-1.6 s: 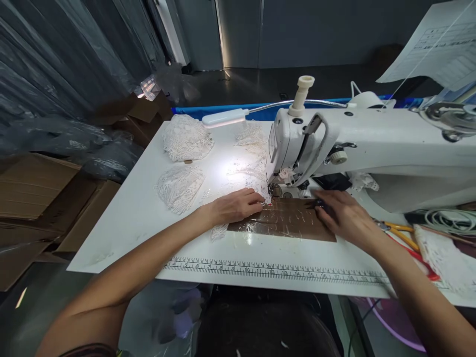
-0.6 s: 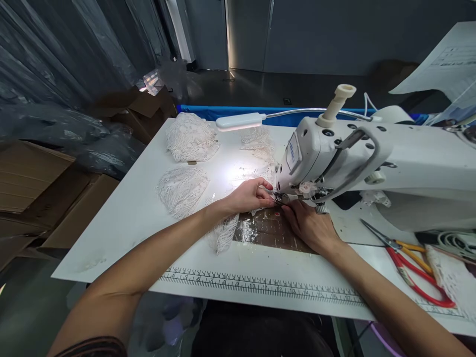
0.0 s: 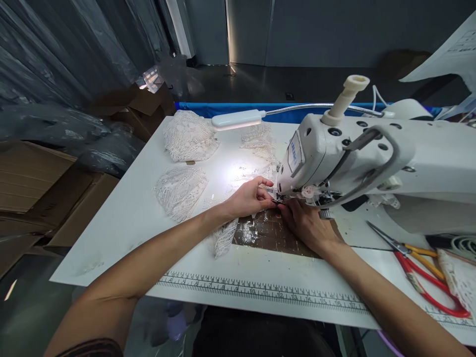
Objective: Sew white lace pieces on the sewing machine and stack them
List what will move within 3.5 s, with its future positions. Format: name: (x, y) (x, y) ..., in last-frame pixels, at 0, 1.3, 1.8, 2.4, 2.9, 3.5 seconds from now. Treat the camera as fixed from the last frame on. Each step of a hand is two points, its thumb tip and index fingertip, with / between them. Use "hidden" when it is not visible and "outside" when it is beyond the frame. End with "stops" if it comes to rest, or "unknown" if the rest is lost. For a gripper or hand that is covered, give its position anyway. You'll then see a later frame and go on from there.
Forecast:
blue thread snips: (278, 202) hidden (347, 218) stops
white lace piece: (263, 186) (270, 205) stops
left hand: (275, 205)/(273, 189) (272, 208)/(270, 206) (278, 208)/(276, 209) (277, 209)/(277, 211) (278, 211)/(275, 211) (274, 217)/(277, 215)
right hand: (282, 206)/(286, 207) (325, 222)/(319, 212) (298, 215)/(291, 210) (298, 216)/(292, 211) (298, 217)/(289, 209) (291, 218)/(279, 210)

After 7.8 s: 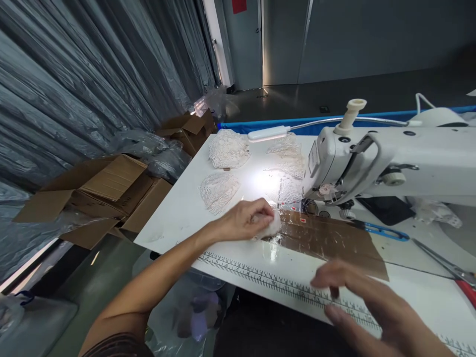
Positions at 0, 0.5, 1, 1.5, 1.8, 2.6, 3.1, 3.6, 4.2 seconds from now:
white lace piece: (269, 224) (286, 261) (284, 234) (282, 234) (280, 235) (280, 223) (291, 220) stops
left hand: (272, 222)/(272, 221) (285, 239)/(293, 226) (281, 211)/(285, 210) (299, 223)/(296, 224) (295, 223)/(298, 221) (298, 208)/(294, 199) (293, 230)/(291, 231) (291, 228)/(295, 230) (292, 230)/(295, 233)

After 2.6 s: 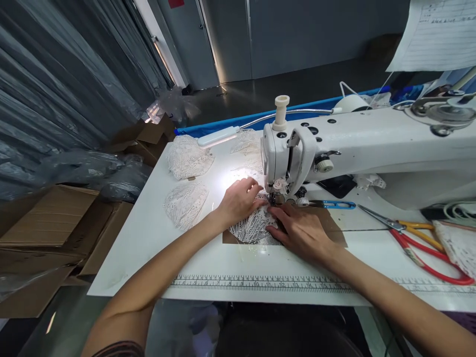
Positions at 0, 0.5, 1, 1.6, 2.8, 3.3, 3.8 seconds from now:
white lace piece: (253, 223) (263, 218) (261, 217) (262, 217) (262, 217) (263, 215) (262, 208)
left hand: (267, 205)/(261, 196) (265, 228)/(264, 229) (263, 226)/(267, 228) (265, 228)/(267, 230) (266, 228)/(268, 213) (264, 224)/(268, 213) (267, 217)/(271, 207)
right hand: (271, 226)/(271, 214) (284, 218)/(272, 208) (281, 219)/(270, 211) (286, 228)/(270, 217) (287, 234)/(270, 228) (285, 233)/(269, 226) (283, 228)/(270, 221)

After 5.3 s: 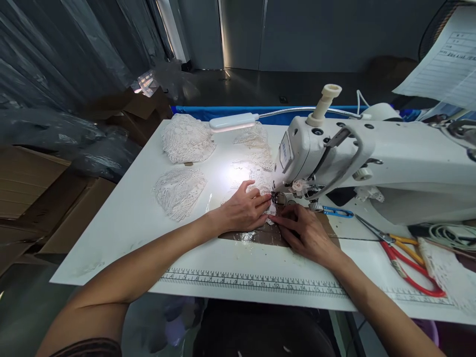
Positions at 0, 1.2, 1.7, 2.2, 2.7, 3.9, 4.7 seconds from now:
blue thread snips: (336, 211) (336, 211) (336, 211) (333, 211) (343, 212) (339, 211) (280, 203)
white lace piece: (265, 200) (267, 199) (266, 198) (263, 194) (265, 189) (265, 193) (260, 183)
left hand: (270, 216)/(270, 208) (269, 213)/(273, 205) (272, 208)/(271, 199) (266, 217)/(268, 219) (265, 202)/(272, 205) (267, 214)/(271, 218) (271, 204)/(268, 190)
right hand: (282, 229)/(269, 219) (283, 223)/(271, 213) (290, 219)/(278, 206) (330, 217)/(322, 204) (294, 228)/(281, 214) (340, 219)/(333, 212) (285, 209)/(288, 210)

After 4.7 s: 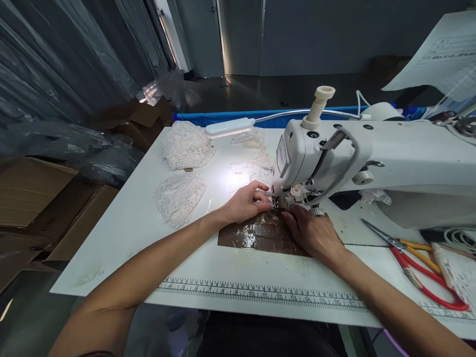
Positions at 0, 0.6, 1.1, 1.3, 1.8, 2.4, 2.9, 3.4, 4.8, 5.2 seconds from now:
blue thread snips: (281, 208) (275, 205) (275, 202) (285, 204) (311, 209) (345, 215) stops
white lace piece: (260, 187) (259, 185) (259, 185) (260, 186) (261, 210) (260, 214) (267, 207) stops
left hand: (272, 209)/(268, 194) (269, 206)/(269, 193) (270, 206)/(270, 193) (268, 207)/(271, 192) (269, 196)/(267, 199) (270, 200)/(266, 202) (266, 248)/(255, 245) (266, 211)/(267, 215) (270, 218)/(272, 219) (271, 219)/(269, 220)
right hand: (286, 215)/(290, 215) (279, 208)/(284, 213) (277, 206)/(281, 210) (274, 207)/(280, 209) (325, 217)/(328, 212) (321, 215)/(313, 205) (318, 219)/(308, 213) (291, 227)/(279, 217) (288, 223)/(275, 213) (291, 221)/(278, 211)

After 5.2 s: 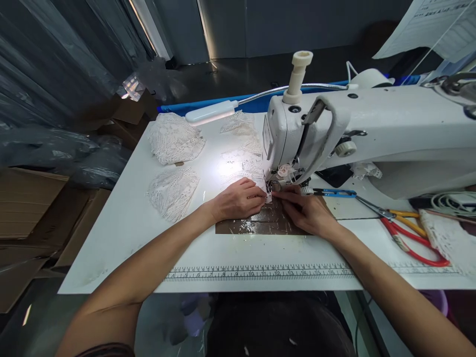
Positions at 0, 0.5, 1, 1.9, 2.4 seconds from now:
white lace piece: (258, 191) (257, 191) (256, 187) (252, 182) (251, 179)
left hand: (265, 204)/(263, 205) (265, 204)/(262, 205) (263, 205)/(265, 205) (262, 206)/(266, 194) (261, 204)/(266, 192)
right hand: (285, 204)/(272, 196) (285, 209)/(270, 201) (281, 212)/(267, 200) (283, 203)/(274, 195) (295, 195)/(291, 197)

